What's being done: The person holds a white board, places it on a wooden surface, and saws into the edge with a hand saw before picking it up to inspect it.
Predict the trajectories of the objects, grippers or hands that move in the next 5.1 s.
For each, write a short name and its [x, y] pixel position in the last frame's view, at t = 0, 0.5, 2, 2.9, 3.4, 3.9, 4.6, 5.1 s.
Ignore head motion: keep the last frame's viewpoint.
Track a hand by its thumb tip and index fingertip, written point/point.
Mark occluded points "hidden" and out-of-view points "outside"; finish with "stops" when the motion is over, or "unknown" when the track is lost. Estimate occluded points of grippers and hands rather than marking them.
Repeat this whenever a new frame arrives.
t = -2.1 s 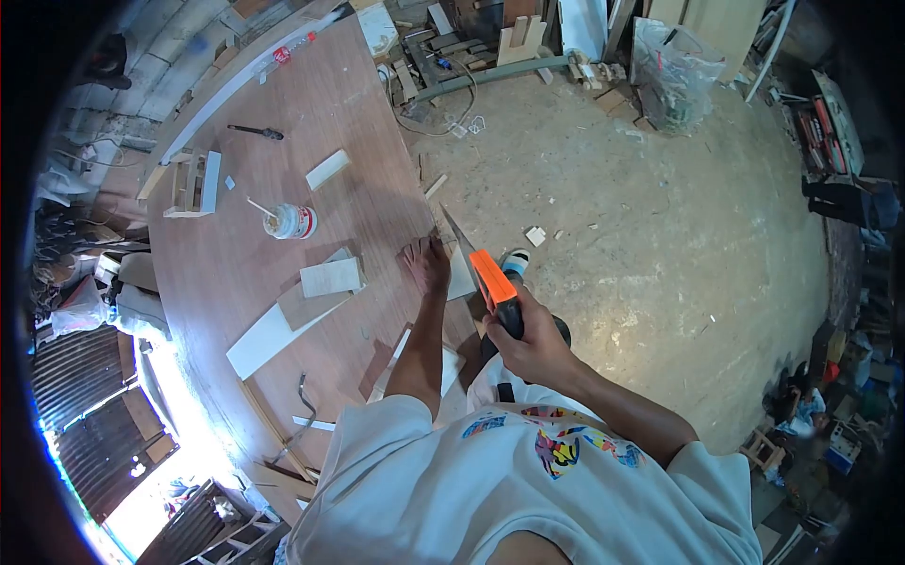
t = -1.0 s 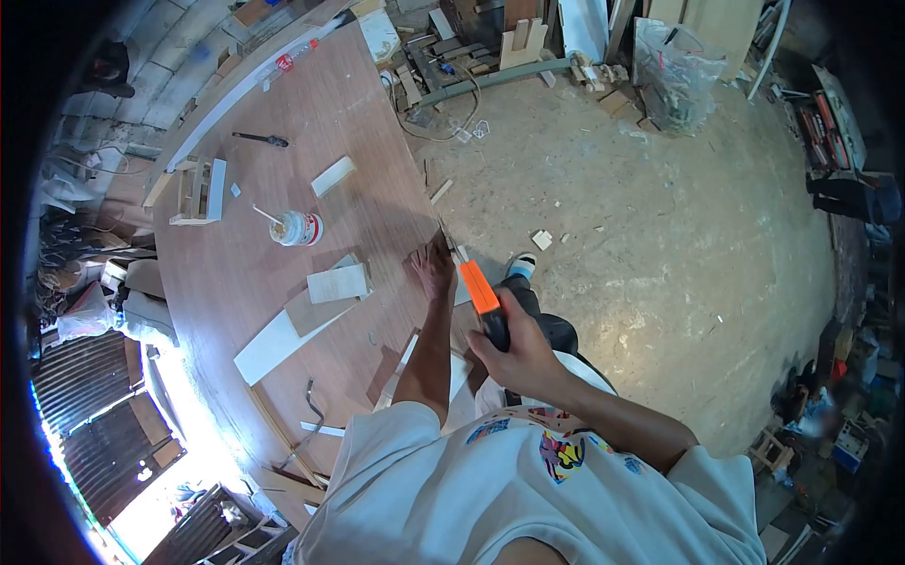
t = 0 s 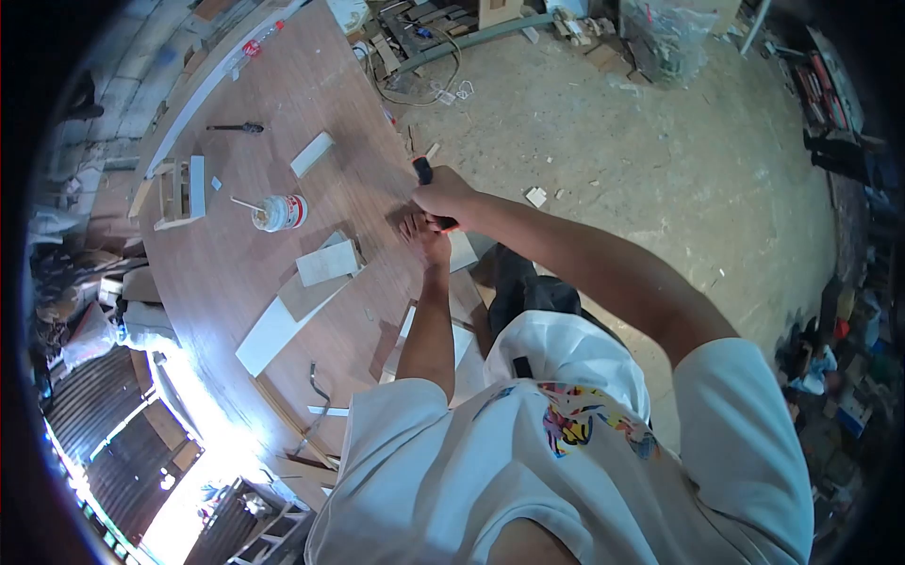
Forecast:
hand saw with orange and black handle: [430, 186] [411, 177] [429, 187] [420, 184] [443, 195] [442, 200] [446, 169] [471, 169]
right hand: [417, 198]/[419, 203] [402, 202]/[405, 208] [421, 192]/[419, 164] [412, 197]/[421, 164] [438, 199]/[438, 168] [430, 206]/[437, 216] [440, 198]/[446, 202] [460, 203]/[472, 204]

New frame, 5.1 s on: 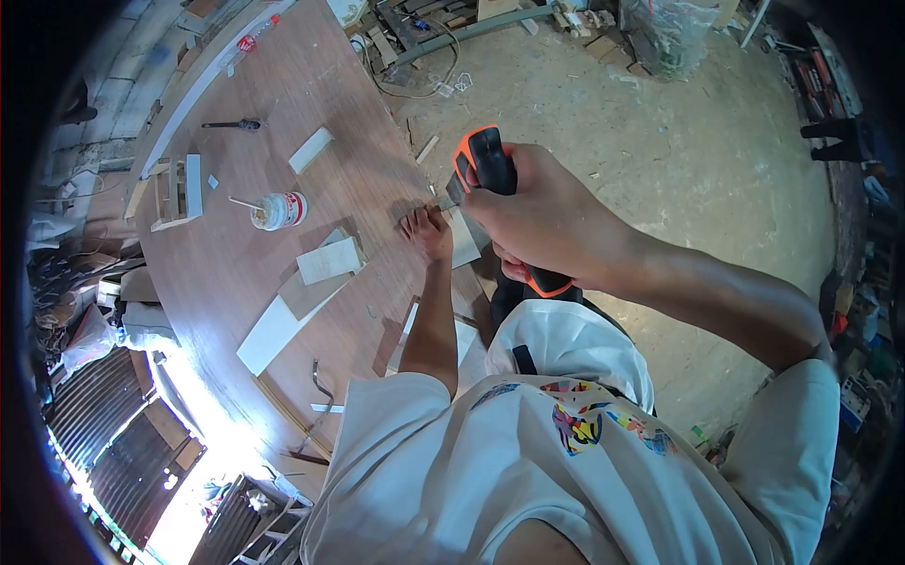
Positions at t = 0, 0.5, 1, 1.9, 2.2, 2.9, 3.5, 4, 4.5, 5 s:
hand saw with orange and black handle: [484, 172] [493, 206] [491, 227] [471, 277] [475, 267] [465, 255] [470, 273] [474, 276] [474, 262] [465, 246]
right hand: [473, 208]/[485, 209] [492, 242]/[496, 233] [485, 268]/[491, 256] [471, 345]/[480, 324] [482, 326]/[486, 313] [469, 309]/[472, 296] [476, 330]/[478, 320] [479, 334]/[485, 337] [479, 319]/[484, 320] [474, 301]/[481, 307]

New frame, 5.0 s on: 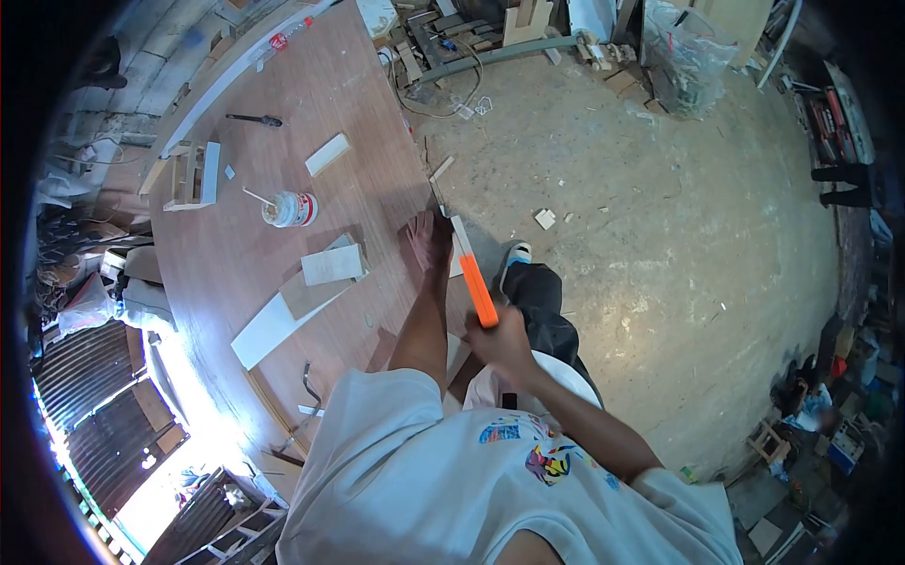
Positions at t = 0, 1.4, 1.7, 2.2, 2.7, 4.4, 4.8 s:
hand saw with orange and black handle: [467, 263] [482, 290] [453, 234] [455, 241] [456, 248] [473, 276] [483, 294]
right hand: [469, 317]/[476, 324] [477, 350]/[482, 351] [453, 279]/[461, 287] [454, 292]/[463, 296] [457, 308]/[465, 308] [476, 331]/[479, 329] [479, 349]/[486, 351]

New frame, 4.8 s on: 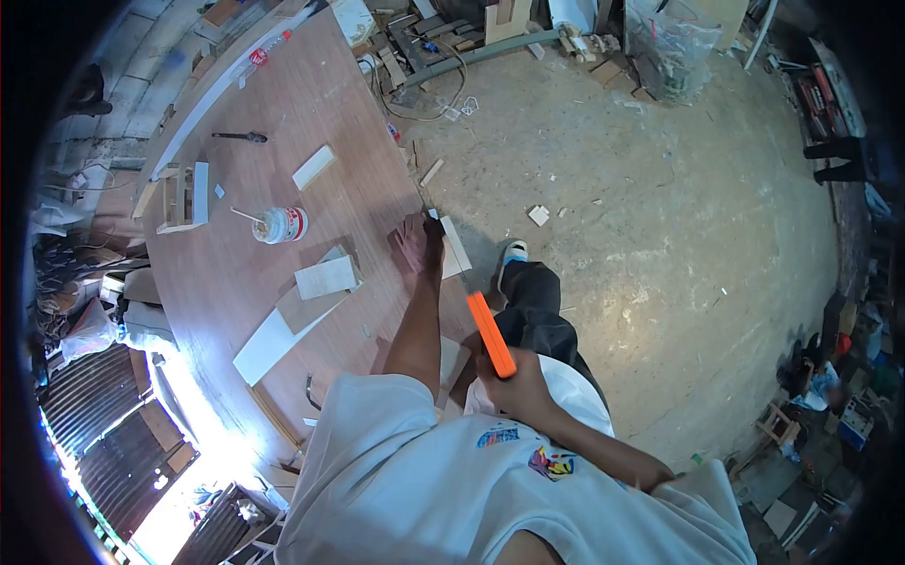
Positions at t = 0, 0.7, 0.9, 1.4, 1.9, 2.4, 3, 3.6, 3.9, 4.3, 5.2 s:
hand saw with orange and black handle: [475, 299] [461, 260] [439, 235] [439, 230] [440, 225] [440, 222] [444, 239] [439, 200] [431, 195] [435, 198] [422, 187]
right hand: [474, 355]/[482, 356] [466, 320]/[471, 323] [447, 288]/[456, 290] [442, 278]/[453, 285] [444, 276]/[455, 281] [446, 272]/[457, 278] [452, 292]/[460, 298] [423, 214]/[434, 220] [401, 174]/[412, 178] [419, 207]/[427, 209] [414, 197]/[421, 196]

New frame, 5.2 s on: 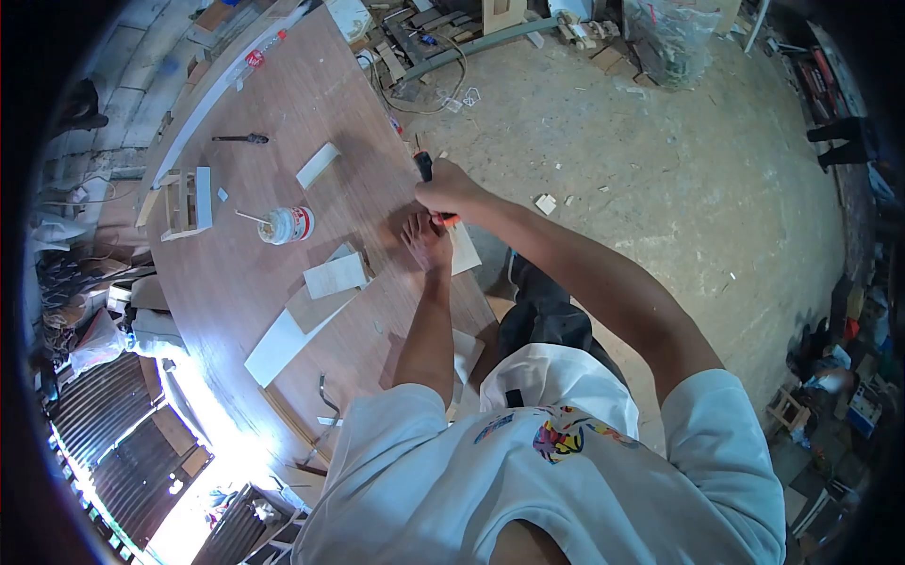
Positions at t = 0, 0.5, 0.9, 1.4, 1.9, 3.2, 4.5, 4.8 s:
hand saw with orange and black handle: [430, 181] [415, 170] [427, 184] [421, 179] [437, 193] [429, 182] [431, 197] [438, 198]

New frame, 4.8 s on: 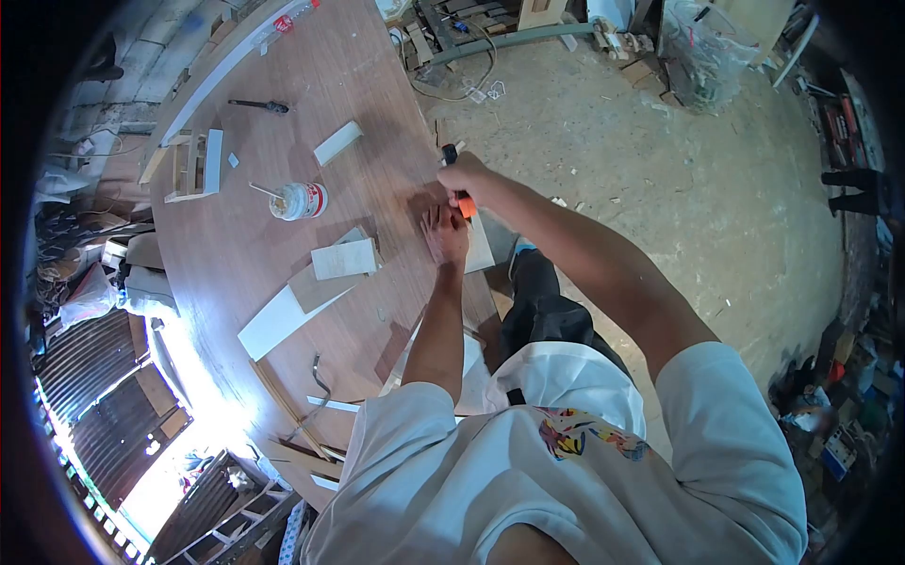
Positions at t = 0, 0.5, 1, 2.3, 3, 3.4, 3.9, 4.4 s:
hand saw with orange and black handle: [461, 195] [470, 203] [466, 192] [638, 250] [624, 256] [627, 265] [620, 267] [587, 257]
small white board: [475, 244] [471, 253] [477, 256] [459, 234] [473, 210] [471, 209] [464, 235] [461, 241]
left hand: [455, 213]/[450, 208] [456, 213]/[451, 211] [458, 213]/[454, 213] [437, 218]/[412, 216] [455, 214]/[453, 203] [468, 239]/[447, 207] [491, 255]/[446, 247] [484, 250]/[448, 263]
right hand: [443, 180]/[445, 187] [470, 228]/[474, 226] [460, 209]/[463, 210] [626, 302]/[627, 306] [614, 301]/[617, 307] [616, 304]/[617, 309] [612, 306]/[613, 312] [586, 304]/[588, 305]

